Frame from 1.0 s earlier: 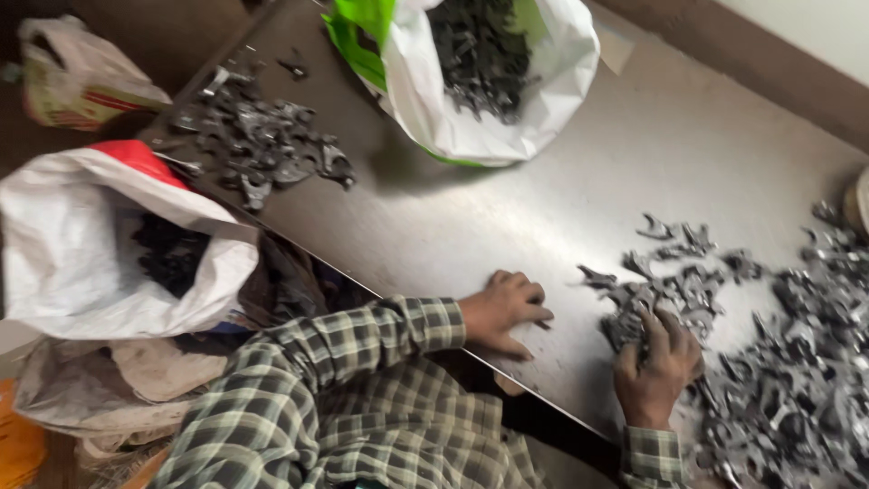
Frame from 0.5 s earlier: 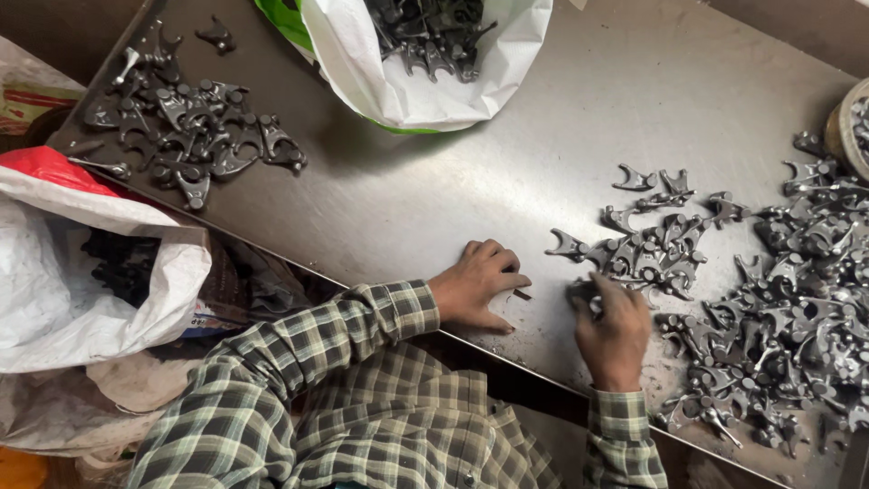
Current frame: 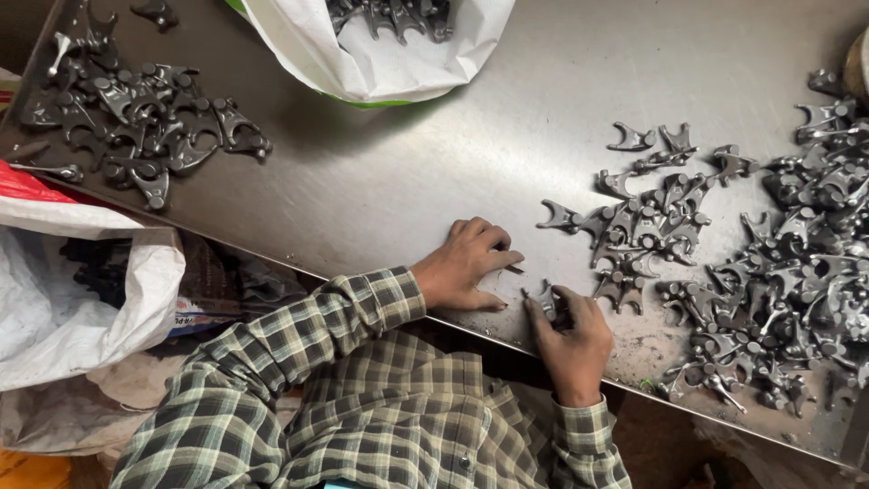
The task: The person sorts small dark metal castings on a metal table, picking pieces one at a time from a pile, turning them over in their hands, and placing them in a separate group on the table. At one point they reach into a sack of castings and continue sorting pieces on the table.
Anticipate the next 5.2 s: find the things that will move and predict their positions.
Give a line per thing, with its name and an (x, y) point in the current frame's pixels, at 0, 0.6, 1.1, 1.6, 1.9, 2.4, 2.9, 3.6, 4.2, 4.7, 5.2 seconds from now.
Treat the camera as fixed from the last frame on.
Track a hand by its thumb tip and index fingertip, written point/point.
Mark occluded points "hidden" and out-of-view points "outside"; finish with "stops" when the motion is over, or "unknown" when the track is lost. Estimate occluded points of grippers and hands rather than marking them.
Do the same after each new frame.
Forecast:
dark metal fork casting: (554, 303) (536, 290) (528, 287) hidden hidden hidden hidden hidden hidden hidden hidden
dark metal fork casting: (610, 287) (610, 287) (610, 287) (607, 290) (601, 295) (544, 292) (532, 286) hidden hidden hidden hidden
dark metal fork casting: (630, 295) (630, 295) (630, 295) (630, 295) (630, 295) (630, 295) (630, 295) (635, 302) (573, 301) (533, 287) hidden
right hand: (534, 301)/(560, 286) (535, 303)/(549, 282) (528, 299)/(539, 278) (624, 303)/(608, 271) (600, 298)/(601, 278) (541, 305)/(554, 282) (530, 298)/(541, 273) (614, 313)/(647, 290) (566, 310)/(586, 291) (525, 298)/(541, 273) (584, 257)/(596, 251)

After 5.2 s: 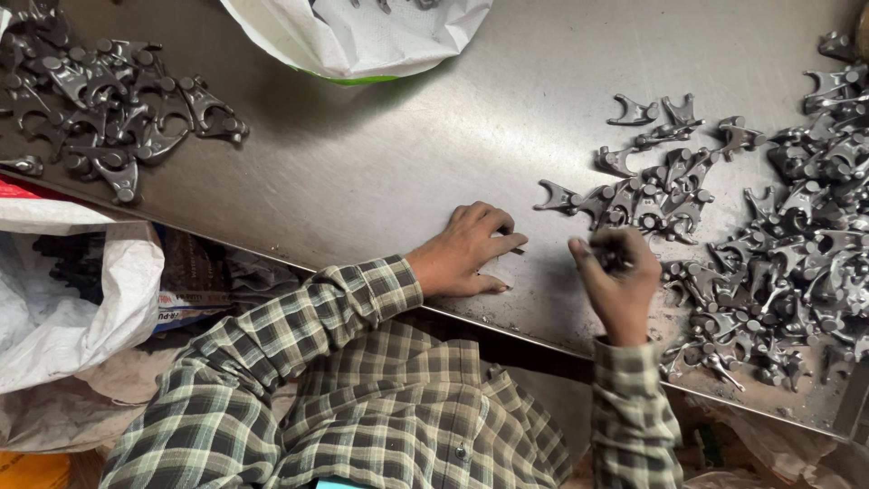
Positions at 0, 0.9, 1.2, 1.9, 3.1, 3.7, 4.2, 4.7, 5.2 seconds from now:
dark metal fork casting: (559, 200) (542, 279) (537, 273) hidden hidden hidden hidden hidden hidden
dark metal fork casting: (630, 242) (630, 242) (630, 242) (630, 242) (630, 242) (598, 278) (552, 272) (565, 264) hidden
dark metal fork casting: hidden hidden hidden hidden hidden (597, 225) (597, 225) (597, 225) (580, 249)
right hand: (581, 240)/(592, 233) (545, 291)/(552, 269) (542, 286)/(549, 264) (710, 322)/(696, 270) (664, 239)/(672, 230) (587, 294)/(610, 276) (552, 288)/(567, 267) (570, 271)/(575, 253) (579, 261)/(596, 239)

